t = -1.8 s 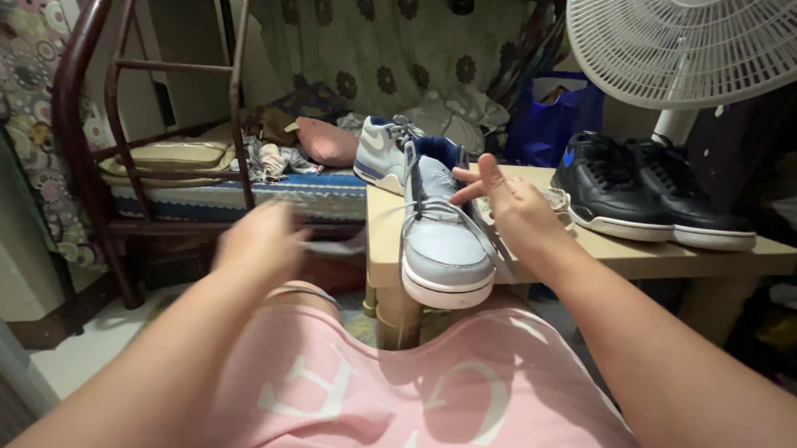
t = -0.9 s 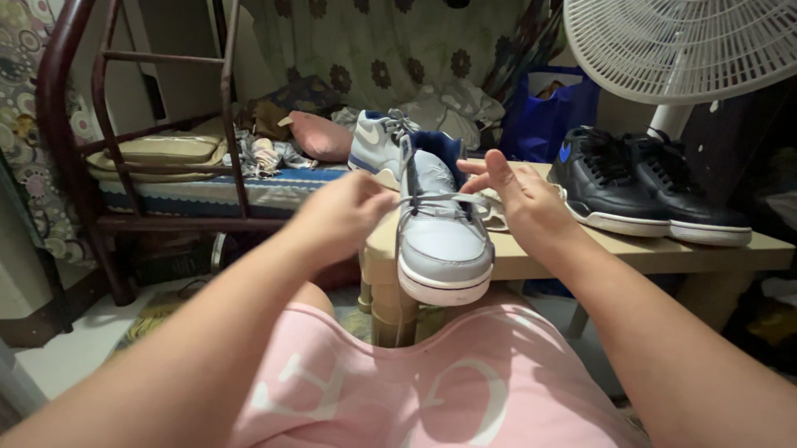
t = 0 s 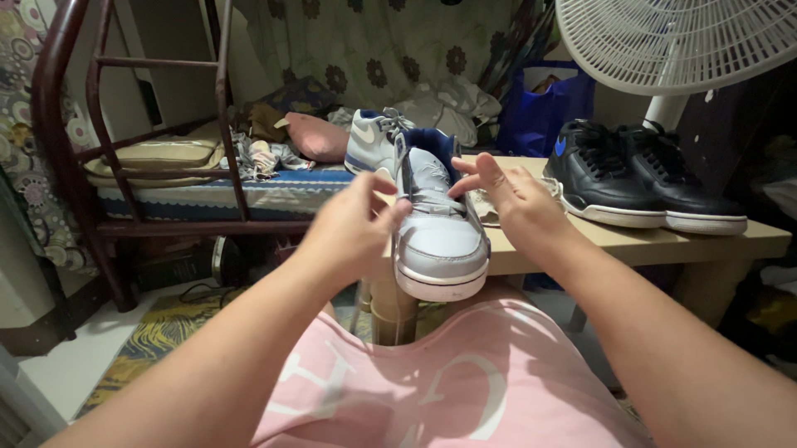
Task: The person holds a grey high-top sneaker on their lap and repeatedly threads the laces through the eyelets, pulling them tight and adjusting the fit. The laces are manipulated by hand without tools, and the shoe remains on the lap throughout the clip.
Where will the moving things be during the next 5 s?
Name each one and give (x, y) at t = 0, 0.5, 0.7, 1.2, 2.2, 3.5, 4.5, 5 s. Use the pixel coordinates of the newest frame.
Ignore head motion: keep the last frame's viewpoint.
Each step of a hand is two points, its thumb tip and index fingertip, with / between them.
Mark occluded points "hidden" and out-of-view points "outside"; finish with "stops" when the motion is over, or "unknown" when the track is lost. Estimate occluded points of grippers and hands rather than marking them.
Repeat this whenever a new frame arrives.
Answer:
grey high-top sneaker: (436, 221) (442, 223) (442, 223) (442, 223) (442, 223) (441, 228) (449, 235) (451, 235)
grey shoelace: (427, 202) (407, 200) (433, 206) (441, 165) (432, 209) (453, 213) (463, 218) (463, 218)
left hand: (397, 214)/(383, 193) (415, 159)/(421, 145) (393, 86)/(408, 80) (366, 101)/(379, 99) (409, 141)/(418, 129) (434, 188)/(438, 184) (445, 200)/(445, 196) (442, 197)/(445, 194)
right hand: (486, 156)/(453, 199) (419, 211)/(421, 194) (460, 205)/(453, 196) (464, 189)/(453, 193) (438, 180)/(430, 190) (496, 224)/(456, 193) (504, 228)/(459, 192) (503, 226)/(458, 191)

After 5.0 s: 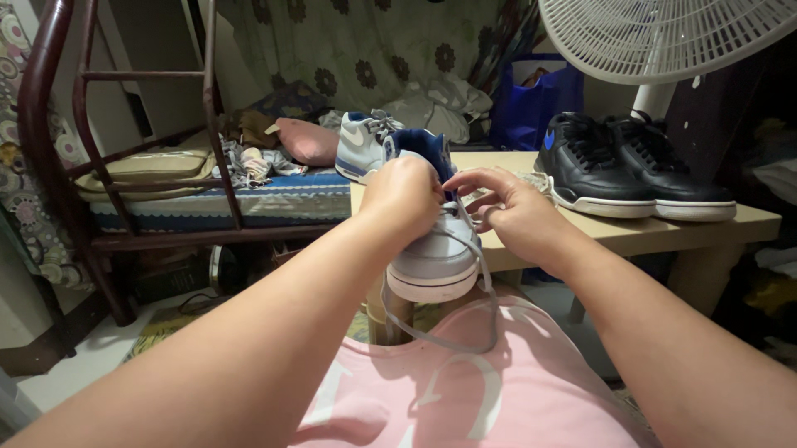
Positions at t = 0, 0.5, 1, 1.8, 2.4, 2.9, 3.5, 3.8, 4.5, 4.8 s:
grey high-top sneaker: (440, 236) (437, 234) (439, 233) (428, 224) (428, 223) (425, 226) (425, 226) (425, 226) (431, 227) (432, 227)
grey shoelace: (453, 218) (452, 217) (454, 215) (446, 205) (440, 206) (425, 209) (426, 214) (426, 216) (432, 212) (442, 204)
left hand: (431, 197)/(433, 195) (439, 197)/(437, 192) (443, 195)/(441, 190) (424, 163)/(429, 165) (405, 141)/(410, 139) (383, 263)/(382, 256) (381, 278)/(384, 271) (391, 269)/(393, 262) (414, 162)/(418, 165) (402, 168)/(413, 157)
right hand: (492, 224)/(446, 191) (493, 224)/(449, 189) (463, 200)/(462, 199) (551, 208)/(557, 208) (565, 202)/(573, 200) (477, 255)/(482, 258) (474, 274)/(477, 253) (453, 276)/(465, 267) (485, 214)/(490, 211) (528, 217)/(532, 199)

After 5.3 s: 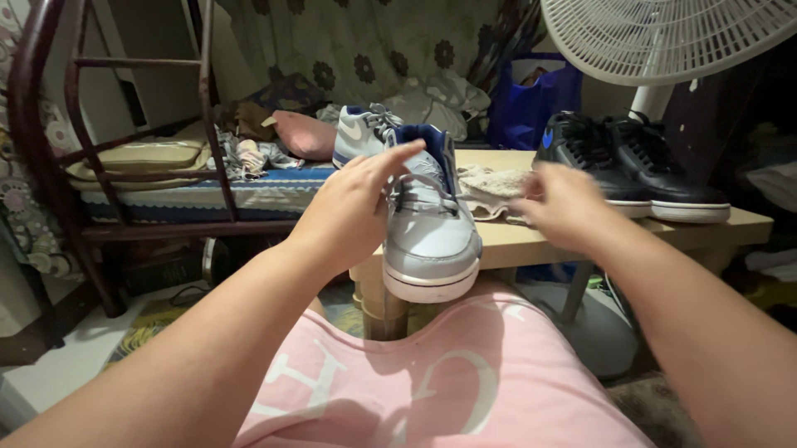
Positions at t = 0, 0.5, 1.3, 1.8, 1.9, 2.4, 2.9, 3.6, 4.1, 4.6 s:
grey shoelace: (431, 202) (437, 202) (432, 203) (432, 204) (433, 203) (512, 214) (499, 307) (436, 205) (435, 203) (459, 202)
left hand: (381, 201)/(424, 143) (379, 211)/(423, 130) (384, 209)/(381, 124) (394, 199)/(382, 200) (390, 195)/(379, 195) (498, 156)/(502, 183) (536, 217)/(552, 237) (394, 200)/(383, 198) (389, 192)/(382, 199) (453, 126)/(471, 159)
right hand: (516, 206)/(534, 195) (475, 212)/(484, 207) (475, 204)/(481, 205) (478, 198)/(486, 196) (481, 193)/(491, 193) (508, 151)/(482, 148) (504, 179)/(487, 178) (474, 193)/(478, 197) (477, 185)/(477, 190) (484, 190)/(486, 192)

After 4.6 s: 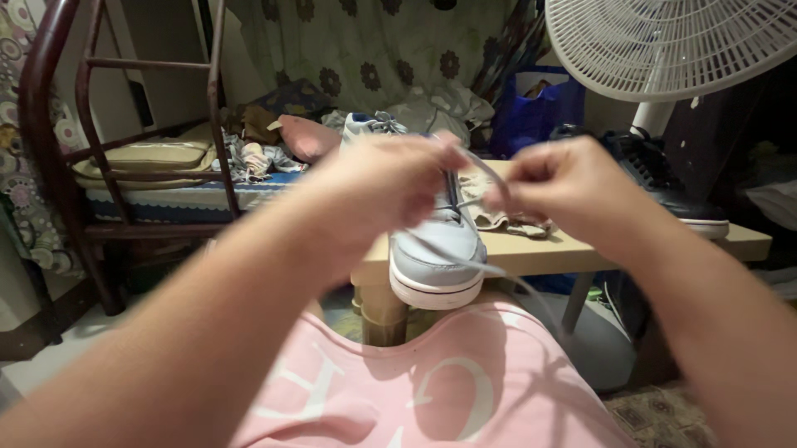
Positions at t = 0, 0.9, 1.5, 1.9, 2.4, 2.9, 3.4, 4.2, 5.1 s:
grey shoelace: (458, 209) (435, 206) (419, 210) (416, 211) (422, 211) (421, 212) (422, 206) (430, 202) (423, 202)
left hand: (454, 135)/(470, 168) (428, 181)/(426, 173) (417, 197)/(408, 177) (401, 205)/(392, 185) (393, 201)/(396, 196) (396, 190)/(393, 186) (339, 203)/(316, 177) (393, 201)/(385, 198) (345, 202)/(343, 195)
right hand: (483, 199)/(485, 200) (444, 209)/(436, 210) (425, 214)/(420, 208) (428, 222)/(430, 217) (422, 201)/(424, 186) (419, 201)/(414, 193) (478, 204)/(438, 166) (489, 204)/(447, 167) (488, 206)/(444, 168)

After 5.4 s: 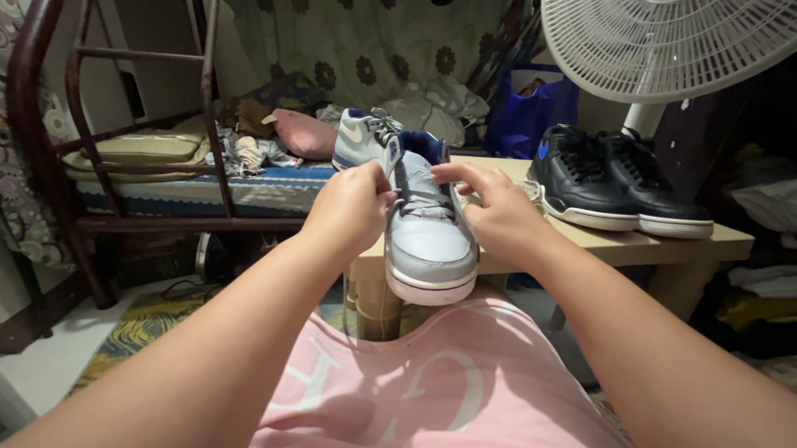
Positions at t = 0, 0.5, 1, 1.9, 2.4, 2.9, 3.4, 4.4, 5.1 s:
left hand: (393, 194)/(384, 192) (393, 190)/(385, 189) (396, 193)/(386, 194) (384, 187)/(379, 188) (409, 195)/(393, 208) (398, 111)/(396, 107) (344, 96)/(355, 95) (382, 139)/(387, 132) (421, 149)/(432, 140)
right hand: (471, 203)/(435, 171) (439, 201)/(431, 178) (446, 193)/(435, 171) (457, 193)/(442, 170) (459, 194)/(443, 171) (468, 200)/(434, 154) (451, 196)/(439, 192) (441, 174)/(427, 172) (486, 202)/(471, 193)

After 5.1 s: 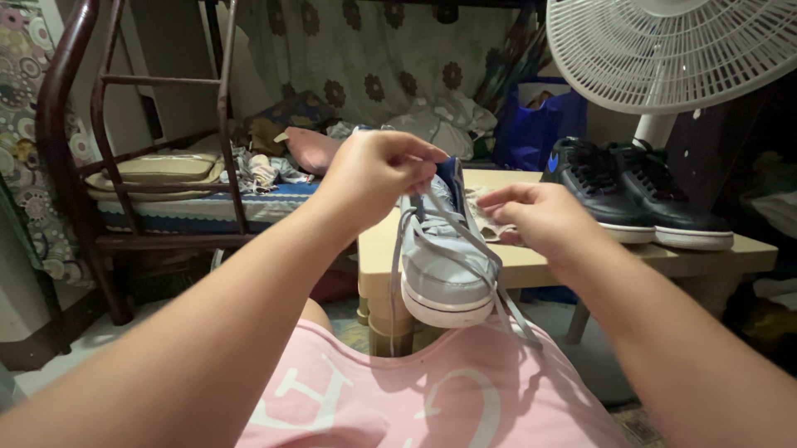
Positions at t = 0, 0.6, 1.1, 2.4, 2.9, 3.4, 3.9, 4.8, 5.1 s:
grey shoelace: (442, 220) (456, 235) (460, 237) (457, 227) (458, 223) (456, 226) (449, 221) stops
left hand: (432, 166)/(442, 157) (431, 208)/(438, 209) (437, 211)/(447, 209) (389, 216)/(418, 196) (399, 215)/(424, 197) (401, 217)/(426, 196) (403, 216)/(426, 196) (420, 214)/(408, 210) (411, 206)/(403, 210)
right hand: (498, 216)/(482, 208) (486, 223)/(469, 217) (480, 218)/(469, 210) (517, 211)/(523, 210) (550, 229)/(560, 219) (488, 223)/(493, 219) (485, 223)/(496, 216) (480, 218)/(487, 217) (494, 202)/(496, 209)

